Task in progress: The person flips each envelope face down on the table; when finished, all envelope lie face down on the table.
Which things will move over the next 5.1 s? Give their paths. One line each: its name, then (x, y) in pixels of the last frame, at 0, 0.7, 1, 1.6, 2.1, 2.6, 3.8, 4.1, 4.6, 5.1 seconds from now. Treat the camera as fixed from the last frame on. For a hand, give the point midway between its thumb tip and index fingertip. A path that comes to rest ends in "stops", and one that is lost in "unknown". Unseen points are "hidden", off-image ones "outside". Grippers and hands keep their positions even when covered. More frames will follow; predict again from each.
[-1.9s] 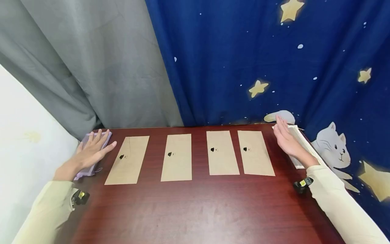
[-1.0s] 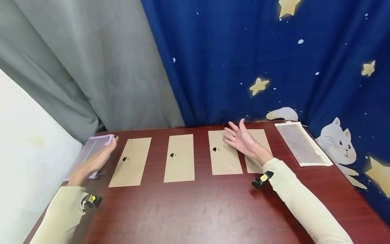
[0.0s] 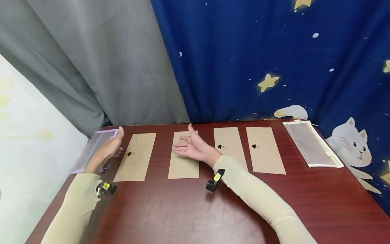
brown paper envelope: (136, 157) (136, 157) (136, 157) (137, 155) (137, 153) (137, 149) (135, 149) (135, 148) (138, 145) (138, 146)
left hand: (118, 135) (119, 140) (123, 143) (120, 146) (123, 145) (122, 144) (120, 138) (120, 137) stops
right hand: (181, 131) (161, 136) (160, 136) (153, 141) (148, 145) (148, 146) (146, 148) (144, 145) (122, 147) (119, 145)

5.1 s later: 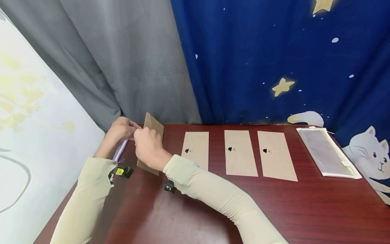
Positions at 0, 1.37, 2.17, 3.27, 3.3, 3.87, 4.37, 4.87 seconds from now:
brown paper envelope: (151, 142) (162, 134) (161, 131) (156, 140) (156, 141) (154, 148) (153, 152) (153, 153)
left hand: (137, 131) (153, 142) (151, 136) (143, 138) (143, 139) (140, 146) (139, 149) (137, 150)
right hand: (134, 141) (150, 134) (160, 131) (164, 137) (164, 138) (164, 147) (165, 150) (161, 149)

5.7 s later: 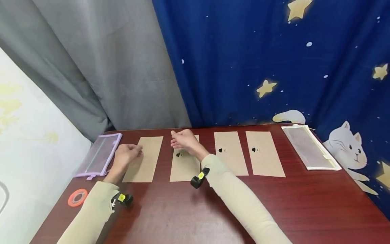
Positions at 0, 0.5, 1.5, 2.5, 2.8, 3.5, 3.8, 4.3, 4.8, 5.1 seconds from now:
brown paper envelope: (186, 158) (186, 158) (188, 158) (187, 153) (184, 150) (184, 146) (185, 146) (183, 144) (183, 142) (181, 142)
left hand: (137, 149) (163, 150) (166, 148) (168, 150) (167, 147) (168, 140) (169, 139) (167, 135) stops
right hand: (168, 136) (191, 138) (199, 145) (195, 148) (194, 145) (195, 142) (194, 144) (191, 139) (171, 146) (172, 149)

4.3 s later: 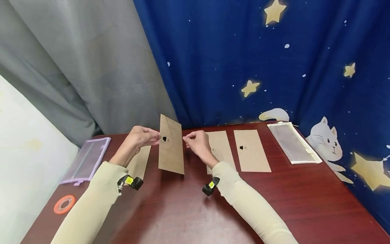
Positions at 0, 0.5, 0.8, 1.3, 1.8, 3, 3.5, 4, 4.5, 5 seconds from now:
brown paper envelope: (171, 144) (171, 143) (168, 142) (167, 140) (171, 140) (171, 137) (172, 143) (171, 151) (169, 156) (169, 158)
left hand: (156, 136) (157, 134) (158, 134) (160, 132) (164, 142) (156, 140) (153, 141) (154, 148) (153, 153) (153, 155)
right hand: (180, 139) (159, 147) (159, 149) (164, 143) (167, 140) (177, 131) (181, 136) (180, 144) (179, 150) (180, 153)

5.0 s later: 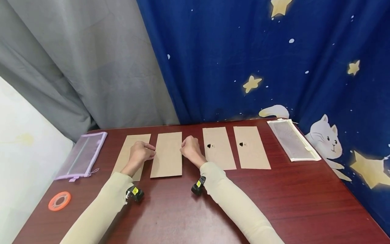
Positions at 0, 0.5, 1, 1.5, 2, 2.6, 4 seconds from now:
brown paper envelope: (219, 148) (219, 148) (219, 148) (219, 148) (219, 148) (219, 148) (215, 141)
left hand: (151, 151) (151, 151) (152, 149) (168, 145) (187, 149) (196, 144) (196, 141)
right hand: (180, 150) (182, 149) (178, 149) (190, 139) (221, 138) (229, 141) (224, 139)

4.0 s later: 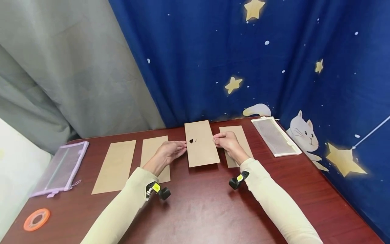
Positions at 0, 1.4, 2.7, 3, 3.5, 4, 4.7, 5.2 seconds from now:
brown paper envelope: (201, 143) (197, 139) (195, 134) (195, 134) (194, 134) (194, 133) (195, 135) (196, 139)
left hand: (182, 144) (180, 136) (186, 129) (182, 128) (184, 140) (184, 142) (180, 142) (178, 141)
right hand: (210, 140) (207, 138) (192, 143) (196, 141) (195, 139) (197, 133) (202, 129) (205, 133)

